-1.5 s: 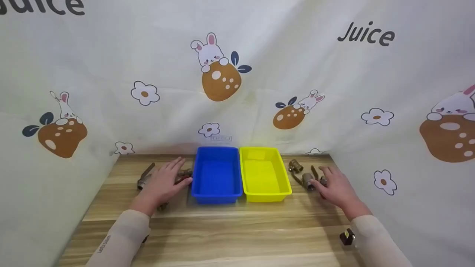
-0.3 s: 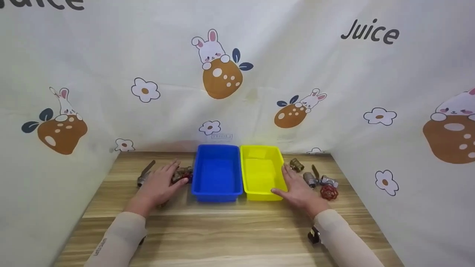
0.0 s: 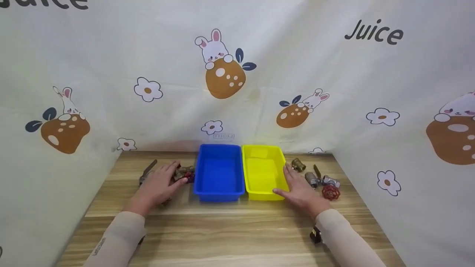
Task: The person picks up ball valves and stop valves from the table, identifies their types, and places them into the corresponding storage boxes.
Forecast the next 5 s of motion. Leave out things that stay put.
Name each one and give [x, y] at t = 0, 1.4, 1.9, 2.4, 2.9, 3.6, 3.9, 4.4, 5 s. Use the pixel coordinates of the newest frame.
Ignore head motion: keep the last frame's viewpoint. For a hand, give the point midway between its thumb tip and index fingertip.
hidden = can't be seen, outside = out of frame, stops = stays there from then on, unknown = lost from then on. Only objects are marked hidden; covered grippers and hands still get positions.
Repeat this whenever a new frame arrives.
small brass stop valve with red handwheel: [179, 174] [179, 174] [178, 169] [180, 169] [180, 168] [180, 163] [184, 161] [193, 159] [200, 156]
left hand: [179, 172] [174, 174] [177, 174] [175, 175] [177, 175] [178, 164] [182, 163] [192, 161] [199, 158]

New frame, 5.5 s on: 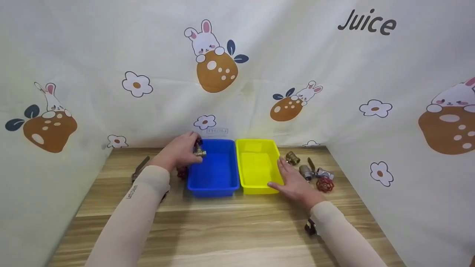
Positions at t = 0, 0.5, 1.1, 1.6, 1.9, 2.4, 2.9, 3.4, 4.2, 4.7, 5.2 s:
small brass stop valve with red handwheel: [199, 148] [204, 144] [213, 140] [218, 137] [221, 139] [222, 139] [222, 144] [223, 148] [224, 151] [225, 155] [226, 155]
left hand: [199, 151] [203, 147] [212, 142] [217, 139] [220, 139] [221, 140] [221, 145] [222, 150] [223, 155] stops

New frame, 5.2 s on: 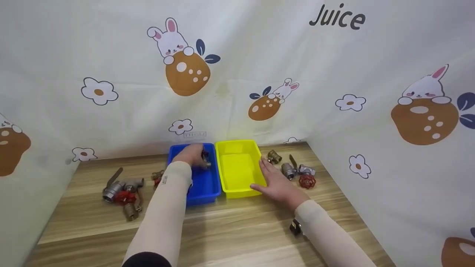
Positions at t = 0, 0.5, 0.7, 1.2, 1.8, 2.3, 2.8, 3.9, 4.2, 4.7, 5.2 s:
left hand: [204, 163] [205, 165] [205, 166] [205, 164] [204, 161] [203, 151] [186, 145] [158, 153] [156, 155] [154, 157] [157, 172]

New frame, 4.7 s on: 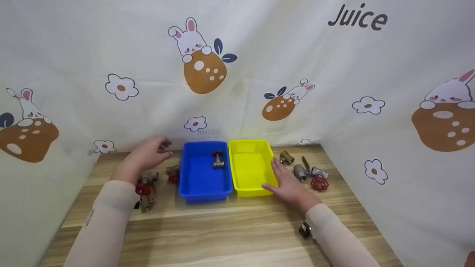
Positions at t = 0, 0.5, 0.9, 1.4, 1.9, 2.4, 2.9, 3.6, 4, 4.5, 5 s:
small brass stop valve with red handwheel: [173, 175] [173, 175] [173, 175] [174, 170] [175, 170] [175, 170] [174, 169] [170, 164] [171, 161] [172, 159] [173, 155]
left hand: [169, 152] [171, 167] [177, 171] [175, 173] [176, 175] [175, 176] [173, 175] [171, 167] [172, 163] [174, 161] [175, 158]

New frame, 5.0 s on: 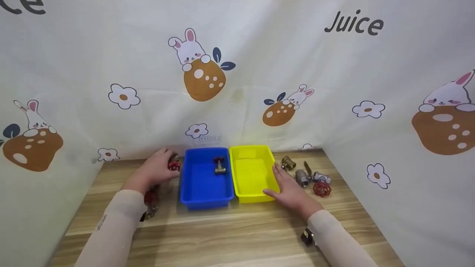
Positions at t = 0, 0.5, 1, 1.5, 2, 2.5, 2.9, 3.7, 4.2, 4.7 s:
small brass stop valve with red handwheel: [174, 162] [175, 160] [177, 158] [181, 156] [186, 153] [190, 151] [194, 150] [200, 149] [203, 147] [206, 147]
left hand: [176, 164] [178, 161] [180, 159] [185, 158] [189, 156] [193, 154] [196, 153] [202, 151] [204, 151] [208, 150]

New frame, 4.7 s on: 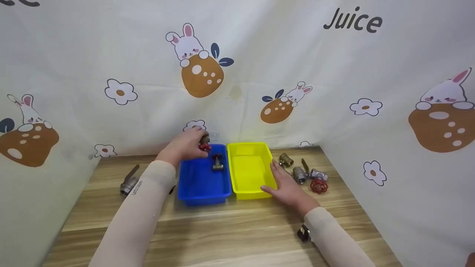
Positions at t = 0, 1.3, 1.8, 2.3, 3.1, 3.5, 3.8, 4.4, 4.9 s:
small brass stop valve with red handwheel: [204, 143] [208, 149] [208, 150] [209, 156] [211, 160] stops
left hand: [206, 147] [209, 152] [209, 154] [209, 159] [209, 164] [210, 165] stops

